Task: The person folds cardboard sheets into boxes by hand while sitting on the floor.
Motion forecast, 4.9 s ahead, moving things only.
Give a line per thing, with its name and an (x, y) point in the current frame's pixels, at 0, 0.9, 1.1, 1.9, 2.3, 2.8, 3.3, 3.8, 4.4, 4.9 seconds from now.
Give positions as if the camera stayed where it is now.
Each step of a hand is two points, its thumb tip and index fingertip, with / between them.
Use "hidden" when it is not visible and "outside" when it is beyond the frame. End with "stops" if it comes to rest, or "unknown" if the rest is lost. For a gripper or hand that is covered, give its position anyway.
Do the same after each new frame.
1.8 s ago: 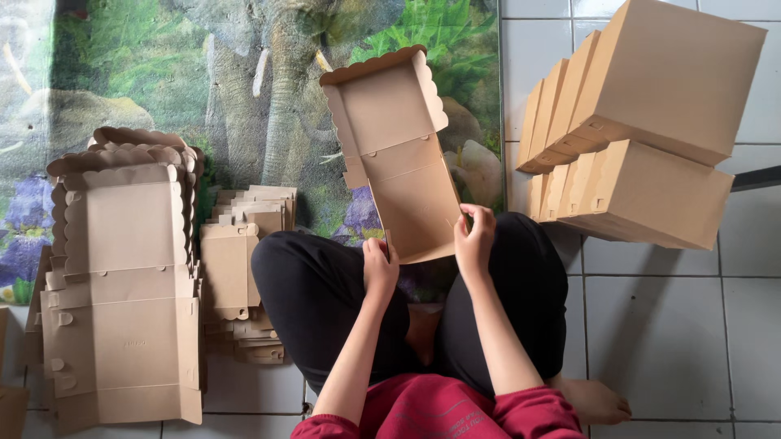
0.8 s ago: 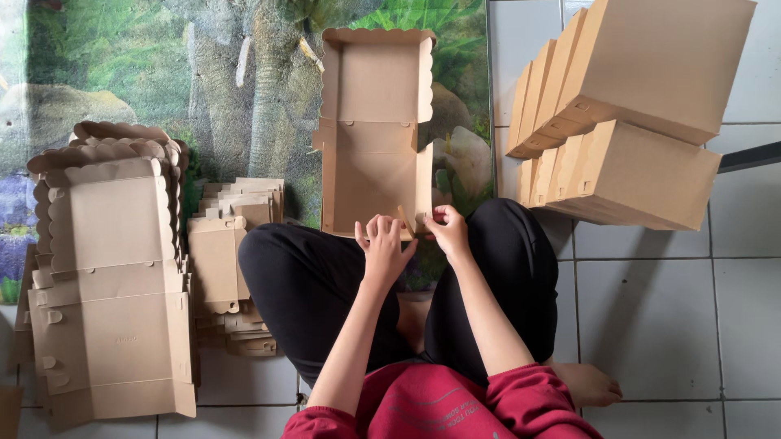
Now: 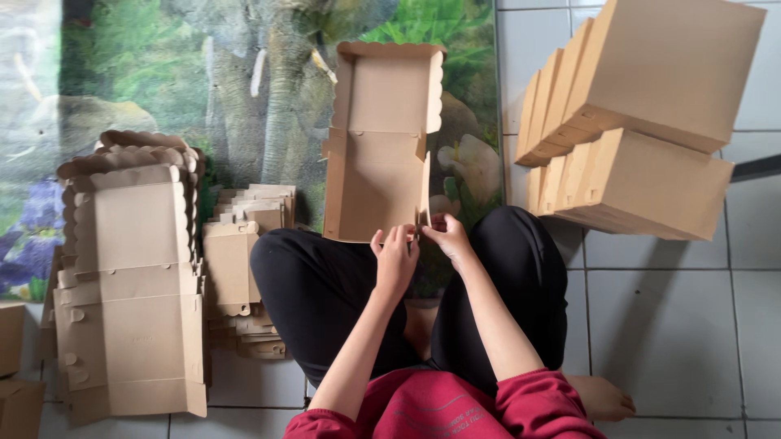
left hand: (414, 242)/(412, 230) (419, 246)/(417, 237) (419, 245)/(417, 236) (410, 235)/(409, 232) (413, 236)/(410, 224) (414, 236)/(409, 226) (416, 237)/(409, 228) (353, 217)/(345, 199) (350, 228)/(345, 200) (368, 228)/(352, 202)
right hand: (419, 228)/(427, 219) (423, 233)/(430, 225) (422, 232)/(429, 224) (415, 230)/(423, 225) (416, 232)/(427, 227) (420, 233)/(431, 240) (417, 240)/(425, 244) (425, 238)/(427, 248) (431, 227)/(435, 235) (442, 221)/(448, 209)

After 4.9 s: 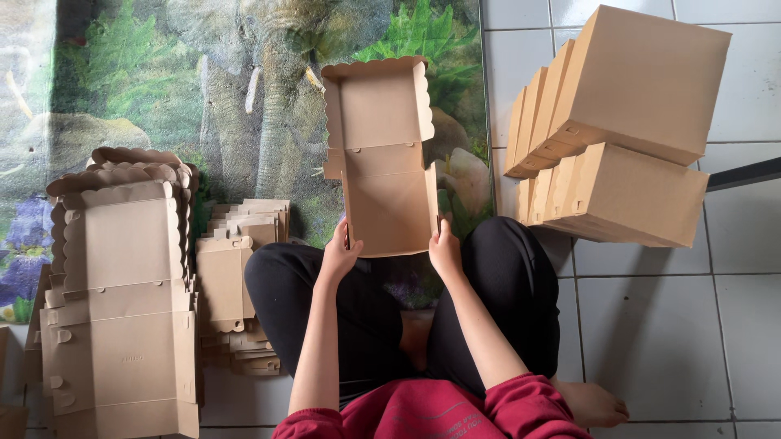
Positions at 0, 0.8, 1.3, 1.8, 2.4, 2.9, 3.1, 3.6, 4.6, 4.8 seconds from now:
brown cardboard box with scalloped lid: (383, 160) (385, 160) (389, 161) (389, 163) (392, 165) (396, 180) stops
left hand: (364, 243)/(348, 217) (358, 249)/(354, 223) (354, 250)/(352, 224) (358, 248)/(356, 228) (362, 250)/(359, 229) (369, 256)/(365, 222) (373, 238)/(361, 218) (360, 201)/(355, 199) (346, 217)/(352, 214) (351, 219)/(357, 217)
right hand: (436, 235)/(442, 222) (440, 237)/(438, 223) (439, 241)/(436, 243) (433, 239)/(444, 218) (437, 232)/(446, 204) (442, 234)/(450, 209) (435, 234)/(447, 207) (433, 235)/(445, 209) (320, 195)/(317, 189) (332, 196)/(330, 190)

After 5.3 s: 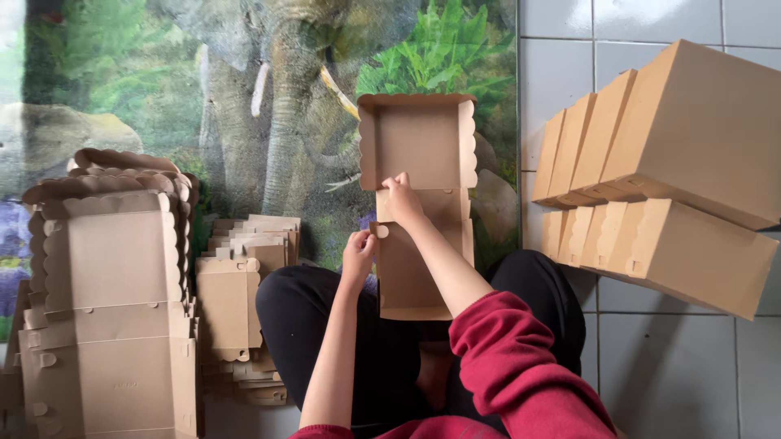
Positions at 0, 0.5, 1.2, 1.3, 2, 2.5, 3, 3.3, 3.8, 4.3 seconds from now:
brown cardboard box with scalloped lid: (419, 205) (417, 205) (422, 218) (423, 217) (421, 216) (421, 214) (423, 215) stops
left hand: (372, 235)/(376, 232) (372, 231)/(371, 238) (374, 233)/(373, 233) (376, 232)/(374, 234) (377, 231)/(375, 232) (359, 223)/(373, 229) (352, 226)/(362, 224) (352, 228)/(359, 225) (353, 227)/(359, 223) (354, 237)/(360, 230)
right hand: (389, 204)/(387, 187) (388, 212)/(390, 204) (382, 235)/(385, 227) (383, 233)/(385, 226) (381, 224)/(382, 222) (375, 219)/(389, 223) (377, 231)/(383, 239) (377, 232)/(383, 240) (371, 241)/(387, 252) (498, 221)/(510, 208)

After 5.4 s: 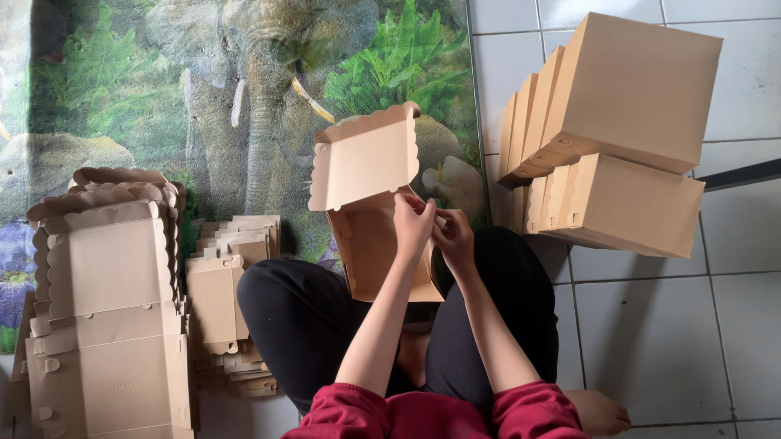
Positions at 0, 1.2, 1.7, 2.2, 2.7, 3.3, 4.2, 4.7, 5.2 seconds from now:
brown cardboard box with scalloped lid: (378, 207) (386, 204) (387, 208) (387, 210) (386, 210) (388, 209) (393, 208) (392, 204) (399, 198)
left hand: (432, 201)/(417, 203) (423, 225)/(417, 208) (421, 229)/(419, 224) (423, 231)/(421, 229) (422, 222)/(422, 216) (418, 213)/(418, 216) (352, 239)/(336, 232) (362, 267)/(344, 245) (357, 255)/(347, 232)
right hand: (430, 225)/(436, 214) (430, 211)/(435, 220) (430, 216)/(434, 223) (428, 218)/(431, 222) (431, 218)/(431, 222) (427, 211)/(437, 218) (435, 215)/(437, 224) (434, 211)/(439, 211) (446, 204)/(446, 211)

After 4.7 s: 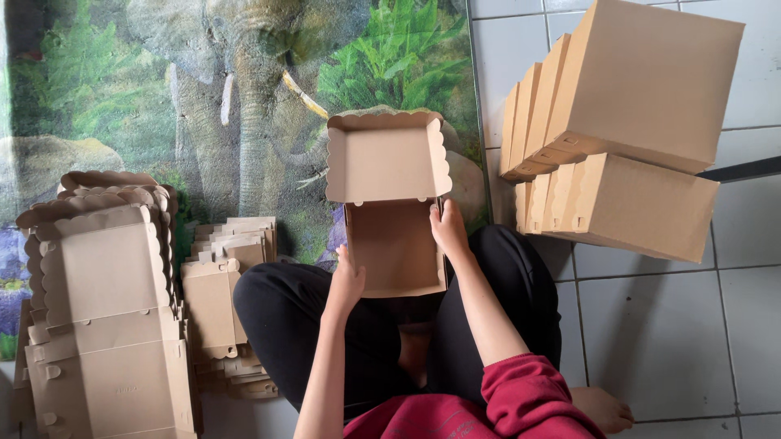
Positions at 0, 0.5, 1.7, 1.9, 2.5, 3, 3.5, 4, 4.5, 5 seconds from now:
brown cardboard box with scalloped lid: (390, 205) (398, 198) (396, 179) (396, 179) (397, 215) (396, 223) (365, 203) (378, 222) stops
left hand: (361, 270)/(342, 246) (356, 258)/(345, 234) (353, 252)/(344, 233) (350, 255)/(348, 231) (349, 252)/(342, 232) (341, 250)/(340, 247) (373, 255)/(370, 258) (418, 301)/(405, 307) (390, 291)/(389, 287) (391, 290)/(389, 294)
right hand: (434, 210)/(440, 209) (447, 202)/(447, 209) (446, 159)/(454, 152) (443, 164)/(452, 150) (452, 186)/(441, 176) (475, 228)/(448, 216) (433, 287)/(416, 276) (423, 282)/(429, 268) (406, 280)/(412, 271) (411, 280)/(413, 273)

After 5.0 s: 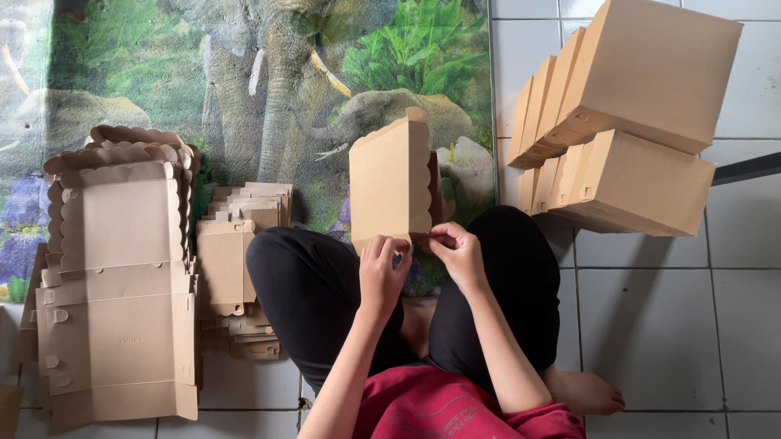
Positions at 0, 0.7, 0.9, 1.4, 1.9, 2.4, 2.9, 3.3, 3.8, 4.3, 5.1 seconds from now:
brown cardboard box with scalloped lid: (394, 187) (406, 185) (409, 186) (410, 187) stops
left hand: (406, 247)/(404, 249) (406, 243)/(404, 248) (411, 243)/(409, 246) (423, 248)/(421, 245) (419, 248)/(415, 244) (412, 247)/(405, 245) (407, 245)/(395, 243) (415, 241)/(396, 223) (421, 240)/(401, 225) (423, 245)/(400, 228) (417, 242)/(404, 226)
right hand: (424, 243)/(426, 237) (417, 248)/(417, 243) (418, 249)/(418, 243) (424, 245)/(424, 237) (425, 246)/(427, 245) (421, 245)/(422, 245) (410, 250)/(411, 244) (411, 249)/(418, 241) (416, 241)/(422, 237) (414, 243)/(425, 236) (407, 248)/(414, 246)

